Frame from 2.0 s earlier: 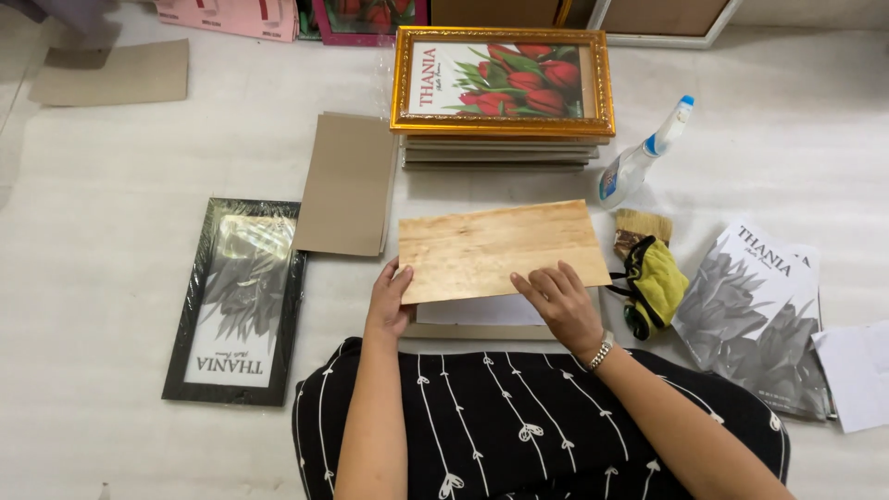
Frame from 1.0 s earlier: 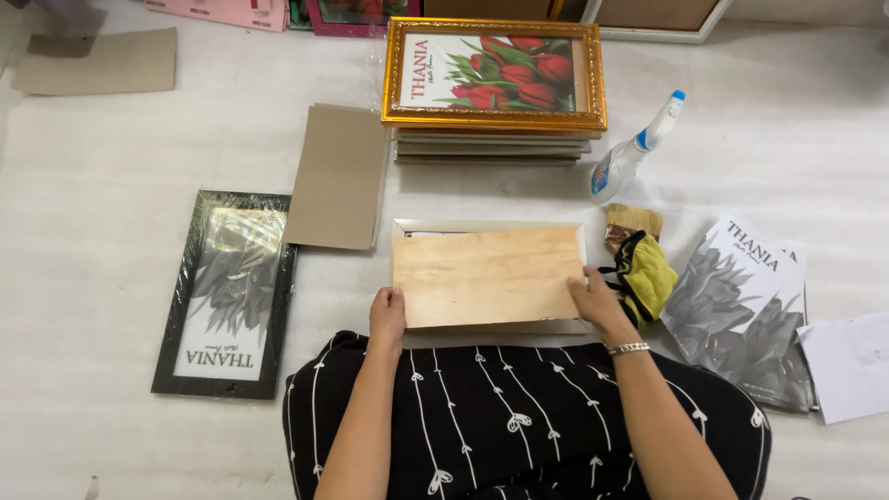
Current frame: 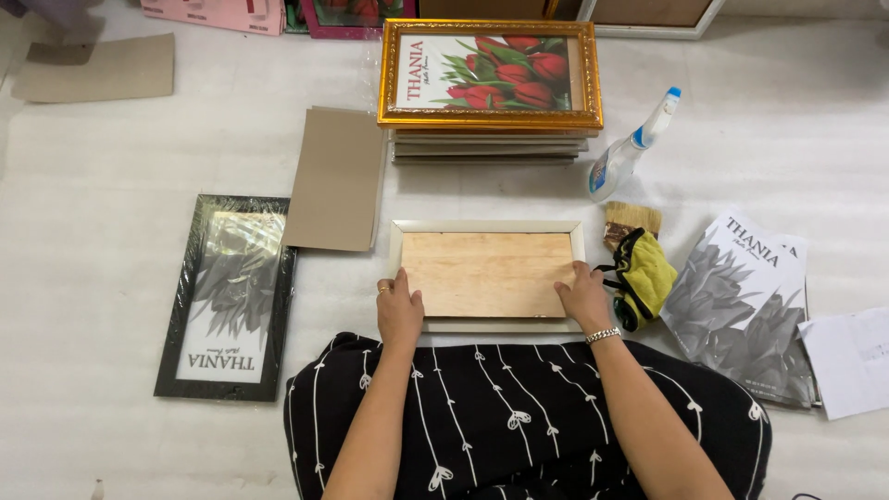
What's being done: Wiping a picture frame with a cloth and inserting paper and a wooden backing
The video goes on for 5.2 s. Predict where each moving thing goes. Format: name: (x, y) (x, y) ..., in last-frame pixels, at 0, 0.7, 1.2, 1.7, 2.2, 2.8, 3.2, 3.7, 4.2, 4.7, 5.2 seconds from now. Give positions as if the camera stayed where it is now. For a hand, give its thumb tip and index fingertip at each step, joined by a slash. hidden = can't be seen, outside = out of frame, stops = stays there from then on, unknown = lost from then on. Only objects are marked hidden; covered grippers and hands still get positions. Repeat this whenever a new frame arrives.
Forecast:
left hand: (420, 297)/(403, 272) (429, 300)/(403, 269) (440, 317)/(407, 275) (443, 318)/(410, 275) (439, 314)/(415, 277) (440, 308)/(425, 275) (441, 301)/(436, 283) (445, 315)/(443, 294) stops
right hand: (555, 285)/(578, 267) (549, 294)/(573, 260) (537, 321)/(562, 260) (553, 296)/(567, 261) (553, 298)/(568, 263) (539, 302)/(566, 265) (525, 291)/(531, 273) (534, 297)/(540, 296) (531, 295)/(542, 296) (530, 315)/(539, 306) (531, 316)/(540, 311)

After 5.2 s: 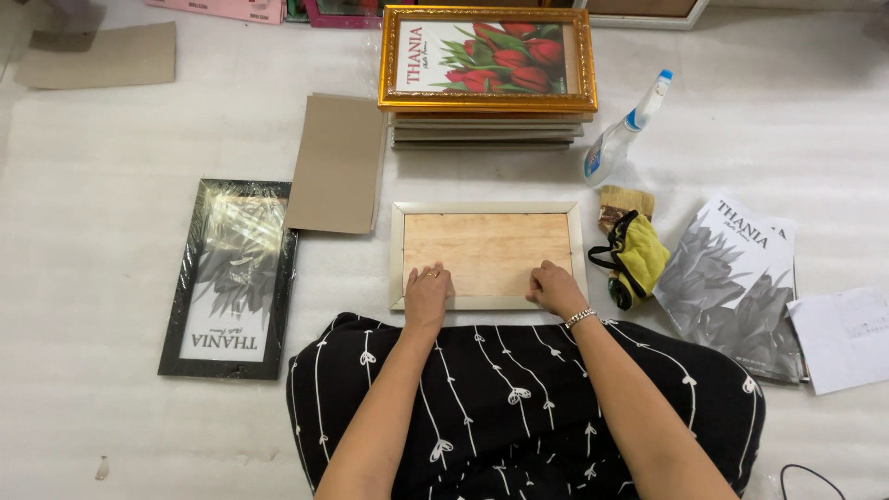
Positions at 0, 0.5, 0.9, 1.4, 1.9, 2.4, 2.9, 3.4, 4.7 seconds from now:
left hand: (449, 294)/(447, 279) (455, 289)/(447, 272) (429, 271)/(399, 250) (430, 270)/(404, 249) (430, 272)/(407, 251) (439, 241)/(434, 222) (445, 227)/(443, 219) (446, 221)/(445, 212) (527, 219)/(529, 218)
right hand: (529, 296)/(539, 291) (560, 259)/(576, 248) (555, 270)/(573, 254) (552, 270)/(568, 257) (542, 267)/(549, 239) (505, 269)/(518, 243) (505, 266)/(519, 239) (504, 266)/(518, 239) (523, 270)/(522, 246)

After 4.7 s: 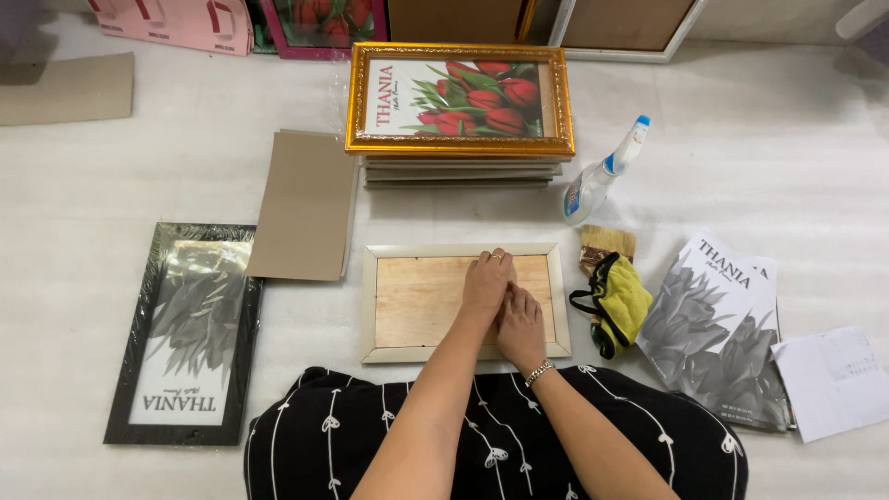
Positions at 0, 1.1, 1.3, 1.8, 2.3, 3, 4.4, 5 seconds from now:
left hand: (505, 264)/(508, 262) (387, 331)/(359, 312) (389, 329)/(360, 310) (390, 328)/(360, 308) (392, 327)/(365, 306) stops

